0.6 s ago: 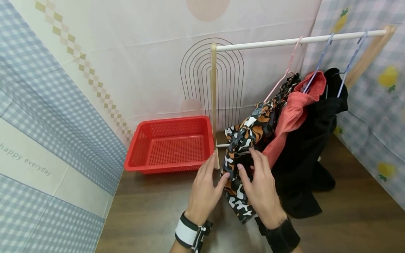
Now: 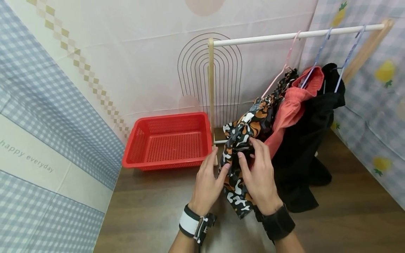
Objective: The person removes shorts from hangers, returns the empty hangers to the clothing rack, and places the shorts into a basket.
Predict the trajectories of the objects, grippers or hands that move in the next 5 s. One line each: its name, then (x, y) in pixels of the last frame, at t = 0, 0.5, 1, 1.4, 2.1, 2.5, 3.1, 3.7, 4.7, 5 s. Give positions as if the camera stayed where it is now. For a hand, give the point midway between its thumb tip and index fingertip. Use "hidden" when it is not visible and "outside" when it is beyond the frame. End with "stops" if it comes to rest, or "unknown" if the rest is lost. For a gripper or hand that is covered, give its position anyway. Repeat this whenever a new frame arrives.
camouflage patterned shorts: (250, 131) (250, 131) (249, 130) (248, 130) (243, 134) (241, 137) (239, 139) (238, 140) (251, 123) (251, 129)
pink hanger: (282, 72) (282, 72) (282, 72) (282, 72) (282, 73) (281, 72) (281, 71) (279, 66) (273, 74) (269, 78)
left hand: (225, 155) (228, 151) (233, 147) (235, 143) (235, 135) (235, 136) (236, 134) (235, 135) (226, 152) (222, 152)
right hand: (246, 146) (248, 138) (250, 127) (249, 123) (246, 117) (246, 116) (246, 114) (245, 113) (234, 130) (228, 138)

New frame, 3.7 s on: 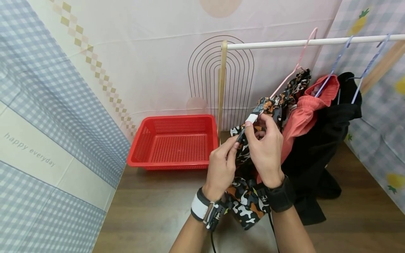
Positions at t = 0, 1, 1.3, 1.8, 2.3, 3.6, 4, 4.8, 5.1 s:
camouflage patterned shorts: (245, 146) (260, 130) (260, 136) (255, 146) (251, 158) (245, 182) (219, 185) (222, 201) (215, 203)
pink hanger: (293, 72) (287, 80) (283, 84) (274, 96) (261, 109) (236, 148) (232, 148) (230, 162) (225, 167)
left hand: (242, 140) (233, 158) (228, 157) (224, 155) (227, 157) (209, 172) (203, 171) (196, 174) (192, 175)
right hand: (254, 119) (242, 136) (235, 144) (225, 157) (216, 173) (204, 190) (226, 171) (234, 159) (229, 168)

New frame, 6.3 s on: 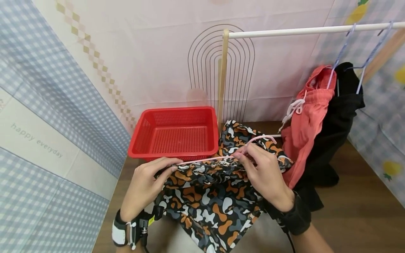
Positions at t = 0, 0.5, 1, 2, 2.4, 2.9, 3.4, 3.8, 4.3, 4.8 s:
camouflage patterned shorts: (214, 197) (212, 196) (211, 194) (216, 195) (217, 196) (219, 198) (220, 199) (222, 202) (226, 198) (223, 192)
pink hanger: (232, 157) (235, 155) (240, 151) (236, 145) (227, 146) (213, 155) (200, 155) (190, 148) (180, 140) (175, 125)
left hand: (179, 166) (173, 165) (162, 158) (170, 156) (177, 161) (194, 170) (201, 175) (209, 184) (221, 200) (224, 203)
right hand: (237, 158) (243, 154) (251, 149) (256, 142) (251, 141) (235, 147) (224, 143) (222, 133) (224, 121) (233, 101)

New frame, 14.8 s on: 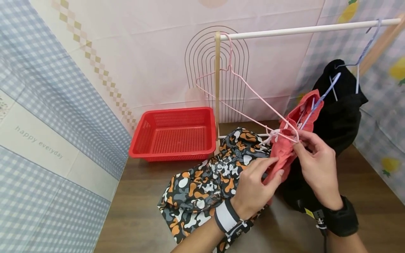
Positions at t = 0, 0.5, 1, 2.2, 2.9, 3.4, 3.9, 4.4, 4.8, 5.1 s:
coral red shorts: (285, 146) (275, 157) (265, 166) (260, 173) (253, 174) (255, 171) (255, 171) (253, 172) (252, 175) (250, 177)
blue hanger: (315, 108) (305, 122) (295, 124) (290, 158) (281, 155) (281, 148) (285, 144) (286, 145) (282, 147) (279, 150)
left hand: (282, 164) (269, 159) (256, 157) (239, 164) (230, 166) (237, 157) (241, 155) (229, 157) (225, 160) (223, 163)
right hand: (294, 135) (280, 146) (269, 149) (286, 157) (279, 156) (279, 147) (281, 144) (281, 143) (280, 147) (279, 151)

